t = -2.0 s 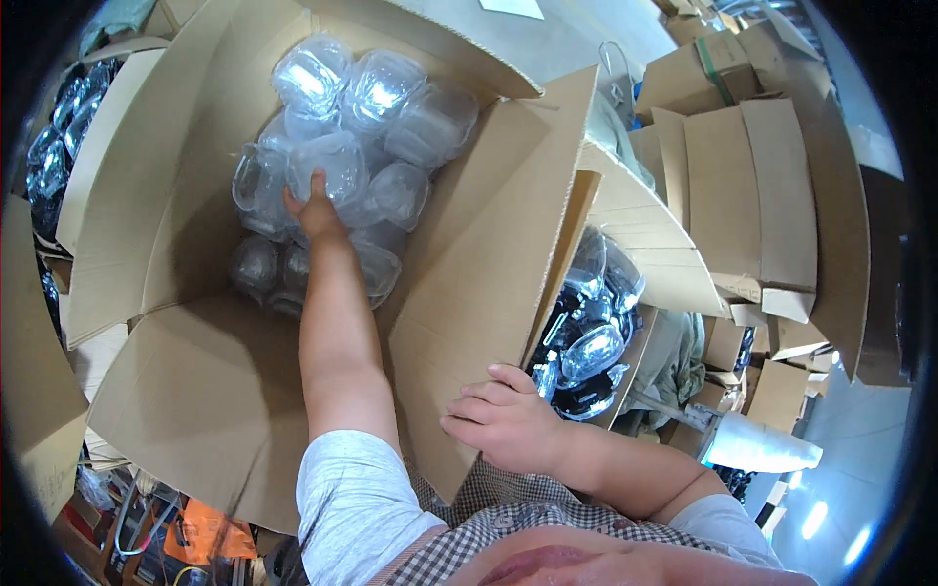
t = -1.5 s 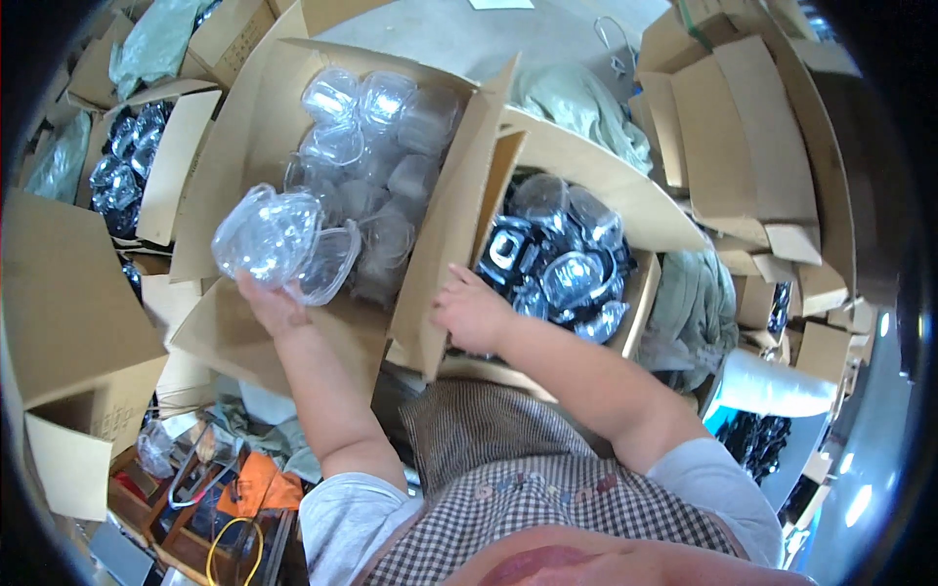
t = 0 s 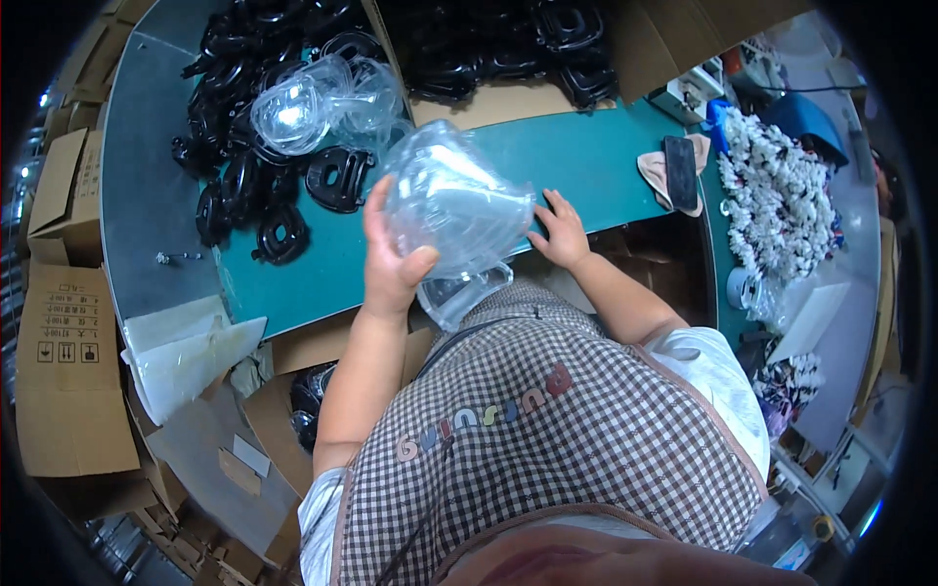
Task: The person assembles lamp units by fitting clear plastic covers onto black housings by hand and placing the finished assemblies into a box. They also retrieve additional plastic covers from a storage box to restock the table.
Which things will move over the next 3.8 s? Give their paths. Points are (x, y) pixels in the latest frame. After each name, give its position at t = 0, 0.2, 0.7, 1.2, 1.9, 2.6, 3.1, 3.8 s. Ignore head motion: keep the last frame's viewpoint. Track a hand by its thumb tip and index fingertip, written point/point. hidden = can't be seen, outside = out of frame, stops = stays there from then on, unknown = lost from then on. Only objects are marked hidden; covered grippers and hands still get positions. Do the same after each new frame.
bunch of clear plastic covers: (451, 212) (492, 151) (515, 105) stops
left hand: (437, 252)/(391, 173) (503, 180)/(448, 114) (470, 208)/(454, 165) (425, 267)/(411, 234) (545, 243)/(559, 221) (528, 247)/(554, 227) (521, 244)/(544, 225) (531, 249)/(553, 232)
right hand: (533, 234)/(533, 207) (532, 210)/(533, 189) (506, 121)/(511, 119) (656, 224)/(691, 229) (590, 328)/(588, 331) (709, 381)/(726, 397) (735, 388)/(746, 400) (683, 283)/(696, 278)

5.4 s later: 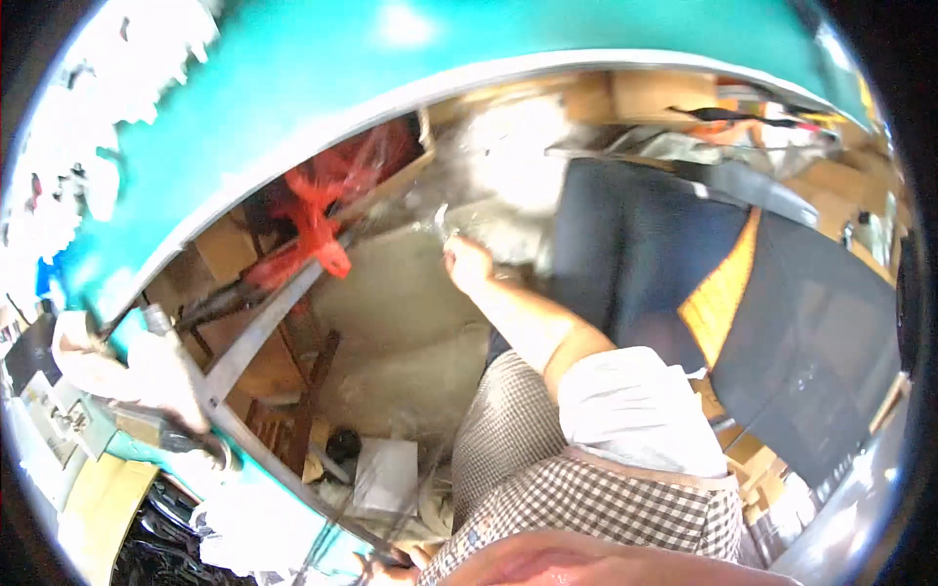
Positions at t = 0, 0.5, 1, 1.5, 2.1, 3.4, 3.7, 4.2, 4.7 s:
clear plastic cover: (454, 229) (470, 311) (458, 397) (393, 484) (410, 514) (420, 514) (403, 531) (434, 575) outside
black office chair: (718, 286) (718, 286) (718, 286) hidden hidden (745, 502) (608, 458) hidden hidden
left hand: (408, 536)/(364, 541) (409, 523)/(365, 525) (419, 512)/(376, 512) (428, 549)/(402, 545) (582, 438)/(587, 437) (541, 453)/(543, 443) (529, 460)/(530, 454) outside (483, 576)/outside
right hand: (445, 243)/(446, 244) (472, 336)/(476, 304) (482, 418)/(475, 377) (388, 519)/(370, 489) (391, 549)/(384, 534) (406, 555)/(389, 546) (394, 574)/(381, 552) outside outside

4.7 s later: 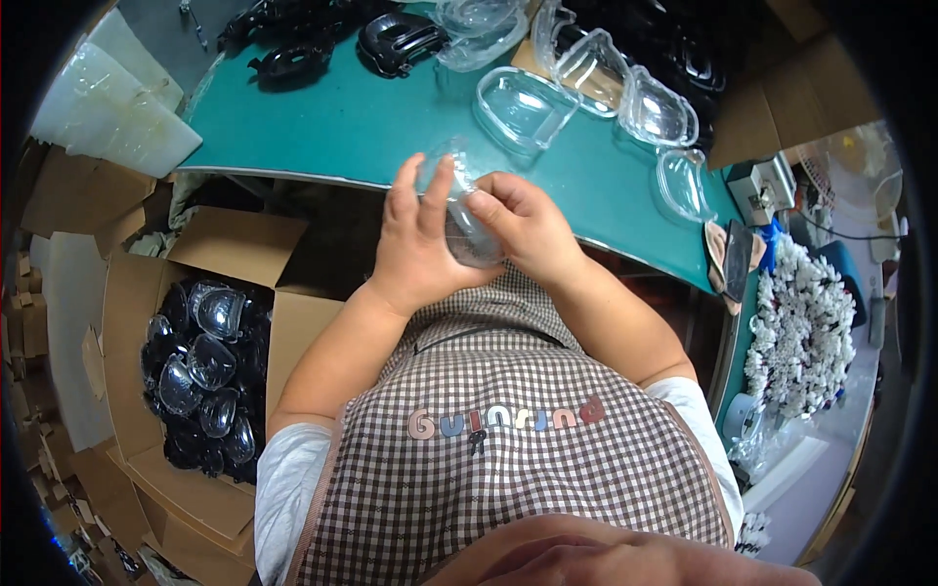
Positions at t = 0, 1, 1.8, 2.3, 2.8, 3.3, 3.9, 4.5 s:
clear plastic cover: (459, 209) (340, 196) (456, 254) (480, 276) (472, 283) (478, 264) (458, 295) (438, 253)
black lamp housing: (400, 44) (389, 57) (484, 217) (499, 257) (486, 275) (483, 248) (457, 282) (446, 242)
left hand: (493, 269)/(446, 158) (401, 243)/(285, 157) (470, 314)/(457, 219) (487, 340)/(510, 261) (489, 304)/(452, 257) (458, 294)/(423, 199) (458, 342)/(431, 268) (357, 265)/(396, 210)
right hand: (472, 193)/(462, 200) (395, 65)/(408, 74) (494, 215)/(458, 203) (483, 289)/(457, 250) (475, 342)/(464, 281) (488, 319)/(487, 283) (512, 297)/(500, 281) (513, 266)/(497, 248)

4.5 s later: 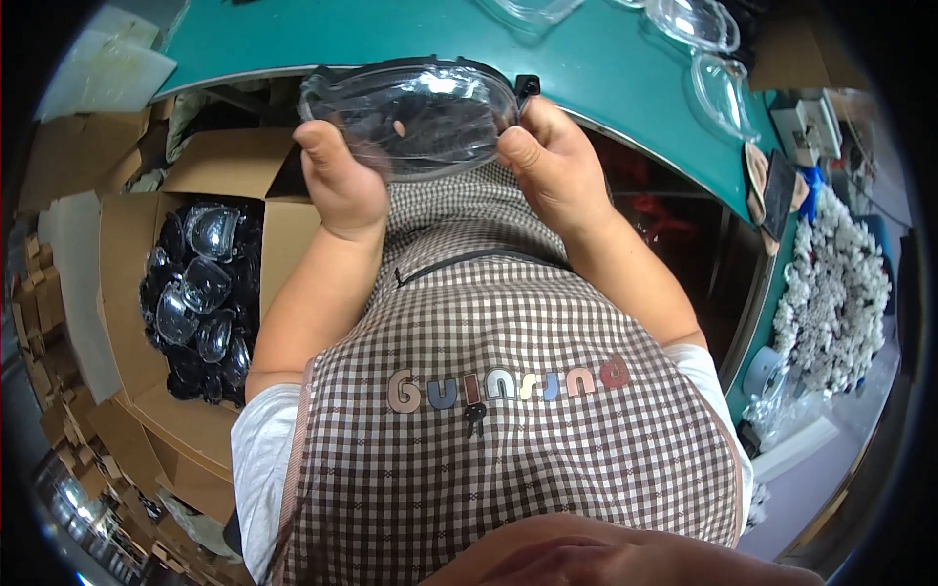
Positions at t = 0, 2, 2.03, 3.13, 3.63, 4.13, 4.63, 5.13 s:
clear plastic cover: (531, 12) (233, 42) (225, 43) (364, 88) (408, 110) (382, 110) (412, 161) (400, 156)
black lamp housing: outside outside outside (392, 57) (433, 96) (390, 92) (406, 143) (395, 133)
left hand: (302, 139)/(367, 85) (286, 76)/(253, 78) (273, 82)/(245, 86) (428, 169)/(328, 33) (441, 183)/(376, 53) (292, 128)/(341, 87) (411, 220)/(384, 140) (349, 192)/(353, 133)
right hand: (506, 135)/(488, 118) outside outside (388, 34)/(363, 65) (418, 172)/(402, 106) (442, 169)/(441, 69) (459, 179)/(449, 129) (454, 176)/(461, 118)

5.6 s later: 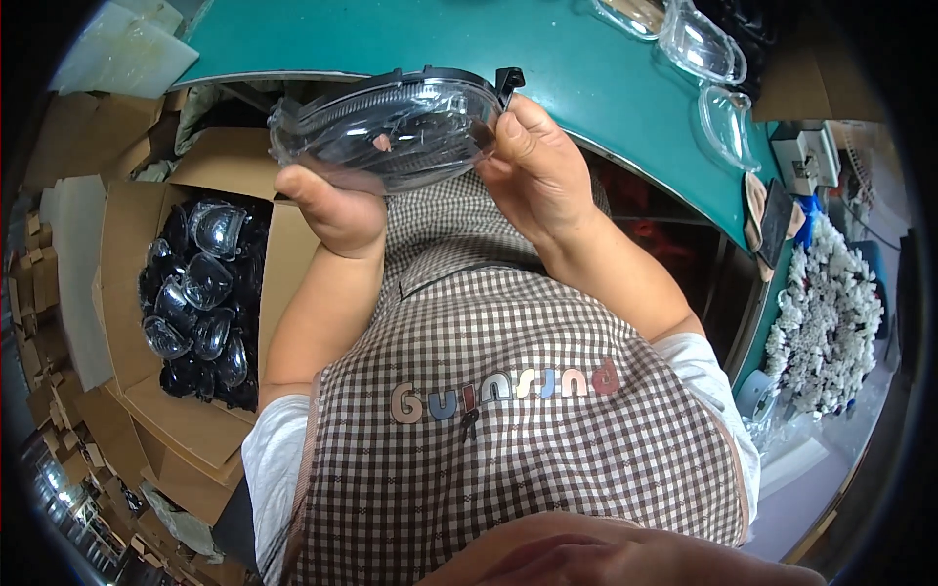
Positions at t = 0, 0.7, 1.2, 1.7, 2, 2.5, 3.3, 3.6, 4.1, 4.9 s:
clear plastic cover: (387, 136) (160, 364) hidden hidden hidden hidden hidden hidden hidden hidden
black lamp housing: (402, 122) (165, 362) hidden hidden hidden hidden hidden hidden hidden hidden
clear plastic cover: outside outside outside outside outside (326, 4) (316, 7) (310, 11) (299, 12) (502, 169)
black lamp housing: hidden hidden hidden hidden hidden hidden outside outside outside (529, 120)
black lamp housing: hidden hidden hidden hidden hidden hidden outside (419, 10) (448, 20) (448, 20)
left hand: (253, 188)/(343, 100) (153, 380)/(162, 368) (169, 210)/(162, 199) (319, 71)/(316, 55) (392, 49)/outside (407, 57)/outside (393, 41)/(253, 8) (369, 39)/(257, 5) (354, 28)/(246, 6) (502, 247)/(510, 119)
right hand: (501, 111)/(495, 130) (518, 76)/(490, 74) (471, 78)/(458, 68) outside outside outside outside outside outside (538, 110)/(498, 107)

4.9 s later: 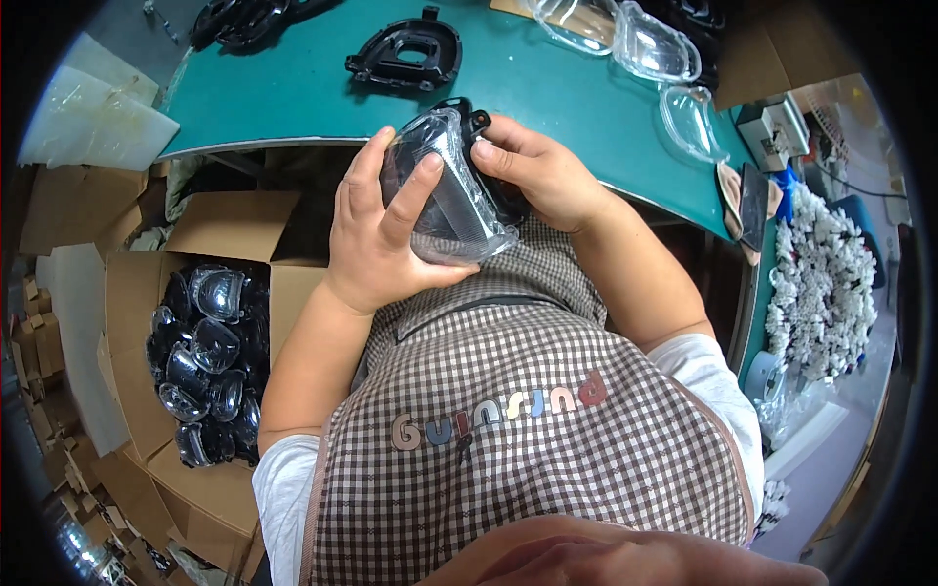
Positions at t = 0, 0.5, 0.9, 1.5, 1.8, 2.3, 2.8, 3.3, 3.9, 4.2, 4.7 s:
clear plastic cover: (446, 193) (443, 236) (419, 213) (439, 249) (419, 241) (395, 222) (400, 197) (389, 240) (182, 453) hidden hidden
black lamp housing: (469, 149) (459, 220) (421, 189) (442, 233) (413, 224) (396, 203) (415, 181) (394, 223) (185, 452) hidden hidden
left hand: (465, 264)/(438, 151) (441, 241)/(413, 190) (308, 212)/(365, 151) (470, 288)/(425, 218) (425, 281)/(389, 220) (363, 262)/(349, 189) (312, 201)/(323, 152) (354, 228)/(351, 229) (173, 426)/(178, 429) (167, 372)/(167, 367) (283, 159)/(282, 147)
right hand: (471, 140)/(445, 143) (460, 282)/(455, 212) (463, 257)/(447, 184) (450, 275)/(451, 248) (475, 237)/(465, 206) (452, 238)/(456, 185) (469, 206)/(447, 198) (426, 234)/(415, 201) (453, 161)/(440, 152) (444, 153)/(434, 144) (404, 106)/(392, 56)

